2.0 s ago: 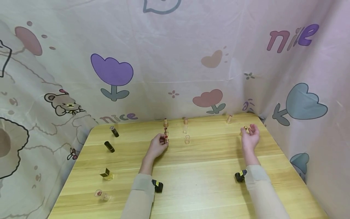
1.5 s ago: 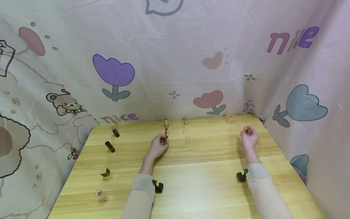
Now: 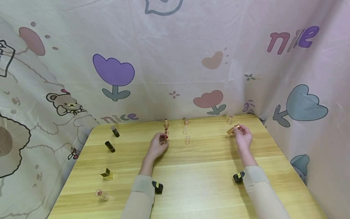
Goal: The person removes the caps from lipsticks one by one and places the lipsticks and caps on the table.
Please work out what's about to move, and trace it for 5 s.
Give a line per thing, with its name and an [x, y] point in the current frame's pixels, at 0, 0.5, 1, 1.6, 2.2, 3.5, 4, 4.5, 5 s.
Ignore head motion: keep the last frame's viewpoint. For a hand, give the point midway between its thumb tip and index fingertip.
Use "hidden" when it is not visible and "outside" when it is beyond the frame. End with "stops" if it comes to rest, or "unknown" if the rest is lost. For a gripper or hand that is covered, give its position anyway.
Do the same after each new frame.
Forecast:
gold lipstick: [230, 131] [224, 128] [218, 127] [210, 127] [198, 130] [186, 133] [184, 133] [183, 135] [182, 136]
gold lipstick cap: [237, 127] [231, 125] [226, 122] [216, 122] [205, 125] [192, 128] stops
left hand: [164, 140] [163, 138] [164, 136] [168, 132] [173, 132] [182, 131] [183, 132] [183, 134] [183, 135]
right hand: [234, 126] [229, 124] [223, 122] [213, 122] [201, 125] [188, 129] stops

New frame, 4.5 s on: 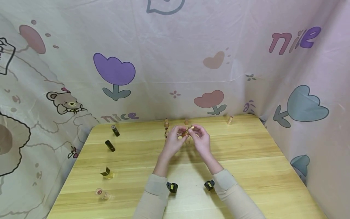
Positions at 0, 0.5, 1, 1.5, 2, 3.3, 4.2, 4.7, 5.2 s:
gold lipstick: [183, 135] [183, 136] [184, 136] [183, 136] [184, 137] [179, 135] [174, 136] [171, 137] [168, 139]
gold lipstick cap: [191, 128] [192, 128] [192, 129] [192, 129] [193, 129] [195, 133] [192, 139] [191, 143] [191, 145]
left hand: [184, 134] [184, 135] [184, 136] [184, 136] [182, 138] [176, 137] [172, 138] [168, 139] [165, 142]
right hand: [187, 129] [188, 129] [188, 129] [188, 130] [190, 129] [192, 134] [188, 141] [187, 145] [187, 147]

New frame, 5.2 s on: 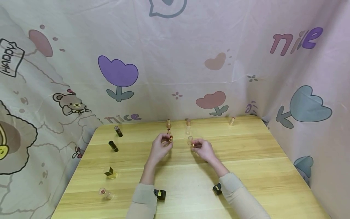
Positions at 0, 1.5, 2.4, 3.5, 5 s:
gold lipstick: [171, 140] [169, 145] [170, 146] stops
left hand: [167, 142] [166, 147] stops
right hand: [189, 148] [191, 147] [222, 127] [234, 118] [231, 120]

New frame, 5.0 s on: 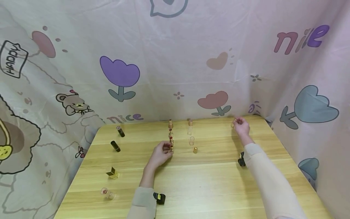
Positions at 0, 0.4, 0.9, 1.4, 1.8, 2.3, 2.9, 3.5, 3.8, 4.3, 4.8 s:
rose-gold lipstick: [234, 124] [232, 125] [230, 123] [223, 123] [218, 123] [210, 125] [203, 127] [198, 128] [196, 129] [194, 129] [193, 130]
clear lipstick cap: [236, 120] [236, 120] [234, 120] [227, 120] [222, 119] [214, 122] [207, 123] [202, 125] [201, 125] stops
left hand: [168, 150] [166, 146] [164, 139] [165, 135] [169, 131] [174, 126] [181, 121] [191, 123] [193, 127] [194, 129] [194, 130]
right hand: [234, 121] [234, 120] [231, 118] [226, 117] [220, 118] [212, 121] [204, 122] [200, 124] stops

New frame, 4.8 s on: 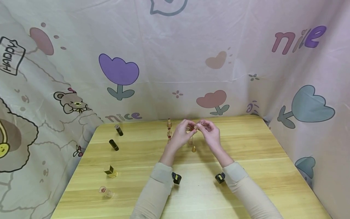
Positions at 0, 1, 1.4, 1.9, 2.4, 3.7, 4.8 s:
rose-gold lipstick: [191, 128] [189, 129] [185, 130] [181, 135] [177, 140] [171, 151] [169, 155]
clear lipstick cap: [199, 125] [211, 123] [209, 126] [204, 134] [202, 142] [199, 156] [198, 157]
left hand: [193, 129] [186, 132] [183, 133] [180, 137] [176, 142] [170, 154] [167, 158]
right hand: [196, 124] [208, 120] [205, 125] [201, 134] [197, 142] [196, 157] [195, 159]

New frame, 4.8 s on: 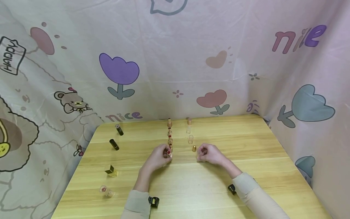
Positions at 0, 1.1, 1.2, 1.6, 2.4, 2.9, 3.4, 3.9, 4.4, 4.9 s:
left hand: [167, 158] [167, 160] [167, 159] [166, 157] [132, 130] [113, 127] [111, 127] [111, 127] [112, 128] [115, 128]
right hand: [195, 158] [196, 158] [196, 159] [196, 158] [196, 159] [196, 159] [196, 157] [195, 145] [187, 136] [176, 132]

